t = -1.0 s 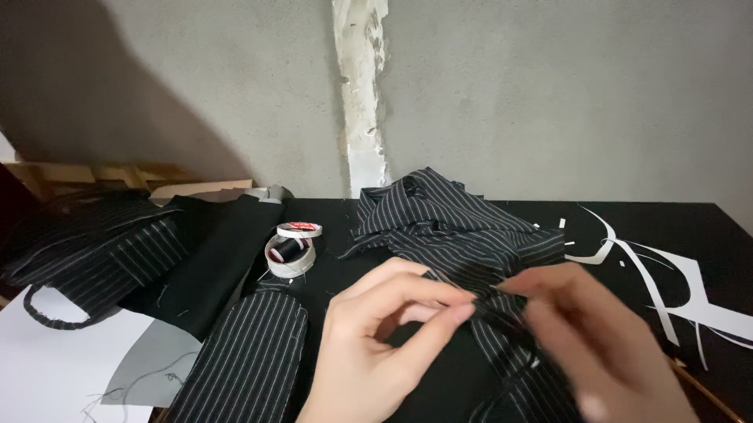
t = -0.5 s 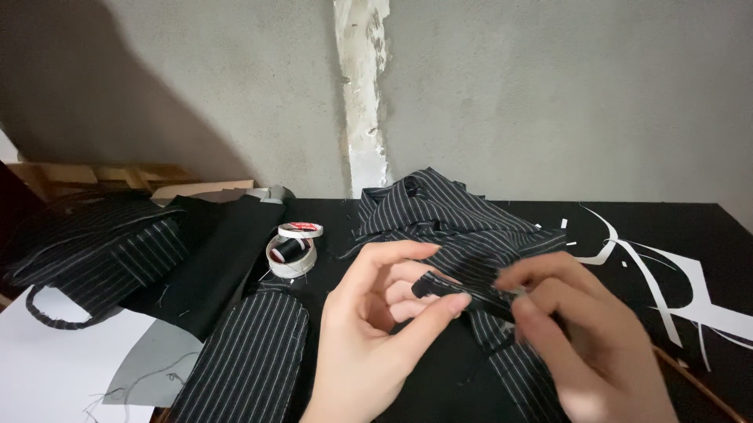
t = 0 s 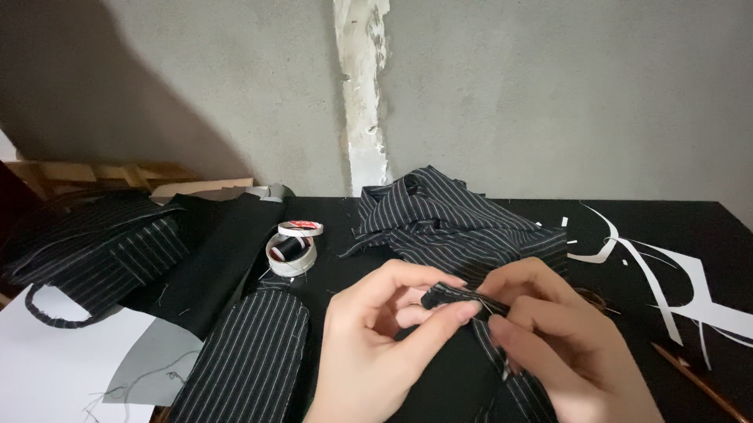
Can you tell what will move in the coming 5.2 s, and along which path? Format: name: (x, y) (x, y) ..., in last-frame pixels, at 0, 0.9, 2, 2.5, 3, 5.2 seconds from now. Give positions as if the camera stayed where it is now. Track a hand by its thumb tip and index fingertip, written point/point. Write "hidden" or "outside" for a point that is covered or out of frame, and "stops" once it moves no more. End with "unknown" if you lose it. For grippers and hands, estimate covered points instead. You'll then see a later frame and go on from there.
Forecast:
narrow black pinstriped fabric strip: (485, 303) (494, 308) (465, 309) (465, 311) (505, 324) (461, 321)
sewing needle: (489, 309) (498, 311) (482, 286) (475, 276) hidden hidden
left hand: (472, 308)/(458, 287) (467, 306)/(470, 300) (456, 296)/(464, 295) (456, 297)/(462, 300) (468, 309)/(479, 306) (433, 296)/(418, 269)
right hand: (495, 324)/(526, 372) (505, 325)/(536, 376) (507, 311)/(473, 326) (483, 313)/(481, 331) (501, 285)/(478, 284) unknown

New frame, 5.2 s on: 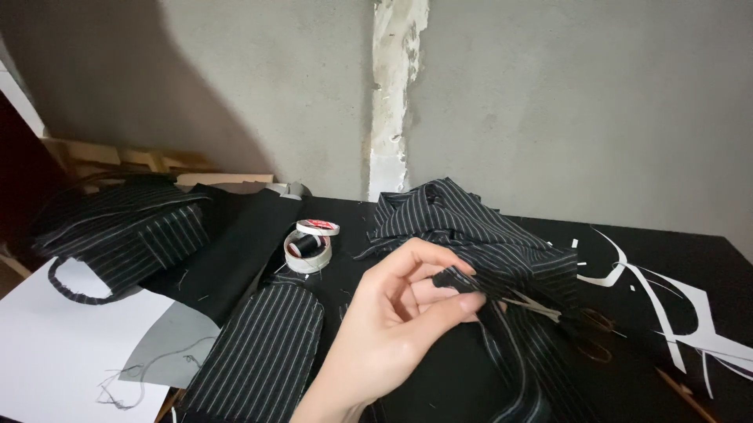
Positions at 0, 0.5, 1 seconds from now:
narrow black pinstriped fabric strip: (504, 329) (429, 323) (465, 355)
left hand: (475, 303)/(463, 276) (420, 261)/(407, 272) (491, 318)/(490, 278)

